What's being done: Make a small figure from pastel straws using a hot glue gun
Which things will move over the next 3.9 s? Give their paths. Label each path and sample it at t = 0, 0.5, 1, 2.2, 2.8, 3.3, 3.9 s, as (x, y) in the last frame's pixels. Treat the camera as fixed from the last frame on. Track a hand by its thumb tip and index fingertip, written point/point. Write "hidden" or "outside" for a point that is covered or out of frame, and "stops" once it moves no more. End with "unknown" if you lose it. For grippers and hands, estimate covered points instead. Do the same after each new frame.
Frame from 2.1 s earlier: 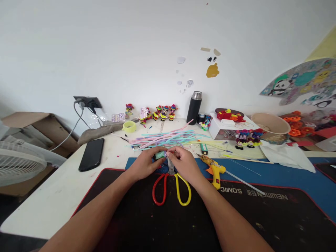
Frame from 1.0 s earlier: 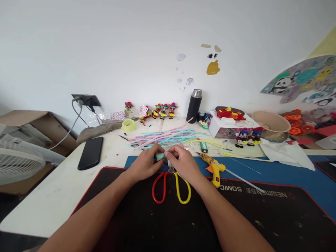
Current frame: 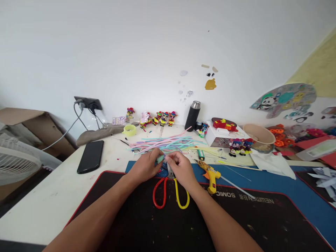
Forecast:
yellow hot glue gun: (211, 174) (211, 174) (211, 174) (211, 174) (209, 174) (214, 174) (198, 178)
right hand: (166, 157)/(168, 159) (167, 160)/(167, 161) (168, 162)/(169, 165) (219, 180)/(220, 188) (206, 178)/(214, 186) (215, 178)/(214, 186) (197, 182)/(193, 191)

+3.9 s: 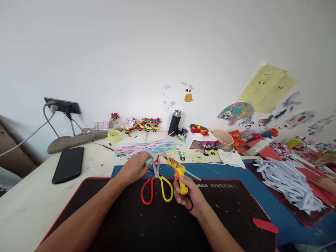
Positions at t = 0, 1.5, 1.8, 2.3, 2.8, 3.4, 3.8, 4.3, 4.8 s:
yellow hot glue gun: (180, 172) (175, 168) (177, 167) (179, 168) (177, 169) (174, 166) stops
right hand: (179, 175)/(176, 183) (169, 169)/(171, 176) (170, 169)/(172, 176) (179, 166)/(171, 174) (172, 168)/(175, 184) (166, 167)/(174, 183) stops

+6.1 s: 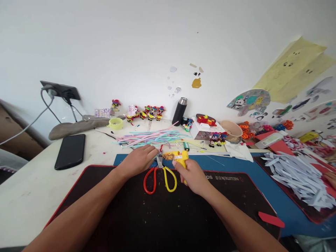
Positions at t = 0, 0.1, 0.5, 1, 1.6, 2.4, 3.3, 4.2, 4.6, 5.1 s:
yellow hot glue gun: (180, 158) (180, 158) (181, 158) (181, 159) (200, 165) (197, 167) stops
left hand: (154, 155)/(157, 156) (155, 156)/(157, 156) (154, 155)/(158, 156) (154, 156)/(158, 155) (153, 156)/(157, 154) (155, 156)/(157, 153) (160, 155)/(158, 153) (159, 160)/(162, 156) stops
right hand: (173, 161)/(180, 176) (173, 161)/(181, 176) (174, 162)/(181, 177) (174, 162)/(181, 178) (197, 158)/(192, 166) (196, 163)/(195, 174) (164, 157)/(168, 162) (162, 156)/(165, 162) stops

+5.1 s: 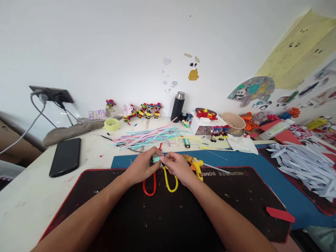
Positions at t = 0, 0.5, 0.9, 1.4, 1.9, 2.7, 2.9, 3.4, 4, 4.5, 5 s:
small mint and lavender craft figure: (156, 160) (155, 155) (155, 152) (157, 152) (157, 152) (157, 152) (158, 154) stops
left hand: (159, 161)/(161, 158) (160, 156)/(158, 154) (161, 153)/(160, 148) (162, 153)/(163, 149) (161, 152)/(161, 149) (159, 149)/(159, 148) (159, 150)/(160, 148) (158, 151)/(160, 149) (157, 148)/(153, 150) (161, 150)/(155, 152) (161, 151)/(155, 153)
right hand: (159, 156)/(166, 162) (164, 152)/(167, 159) (161, 155)/(163, 157) (161, 152)/(161, 155) (160, 153)/(161, 157) (158, 152)/(158, 158) (159, 152)/(159, 159) (161, 154)/(161, 161) stops

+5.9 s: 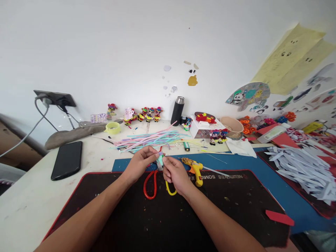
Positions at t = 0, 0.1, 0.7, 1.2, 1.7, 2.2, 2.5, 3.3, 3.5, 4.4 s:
small mint and lavender craft figure: (161, 159) (161, 159) (160, 159) (160, 159) (160, 159) (160, 159) (160, 159) (160, 158) (158, 155) (154, 147)
left hand: (162, 154)/(157, 156) (162, 153)/(157, 156) (162, 153)/(157, 156) (162, 153)/(157, 156) (161, 154)/(158, 156) (162, 154)/(159, 155) (163, 154)/(159, 156) (162, 154)/(159, 155) (159, 150)/(155, 151) (151, 144)/(147, 145)
right hand: (163, 156)/(164, 165) (163, 157)/(164, 165) (163, 157)/(164, 165) (163, 157)/(163, 165) (163, 157)/(164, 166) (163, 157)/(164, 166) (163, 157)/(164, 166) (163, 156)/(164, 165) (160, 154)/(159, 161) (154, 146)/(152, 148)

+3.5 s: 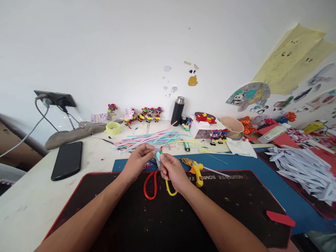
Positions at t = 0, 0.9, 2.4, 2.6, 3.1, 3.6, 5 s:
small mint and lavender craft figure: (158, 155) (154, 147) (155, 150) stops
left hand: (159, 150)/(155, 151) (152, 144)/(148, 146) (151, 146)/(149, 150) (153, 147)/(149, 150) (154, 148)/(149, 151) (155, 149)/(154, 147) (159, 153)/(156, 148)
right hand: (160, 154)/(160, 161) (154, 147)/(152, 148) (158, 147)/(158, 155) (158, 148)/(158, 155) (158, 148)/(160, 156) (160, 146)/(161, 156) (159, 147)/(157, 152)

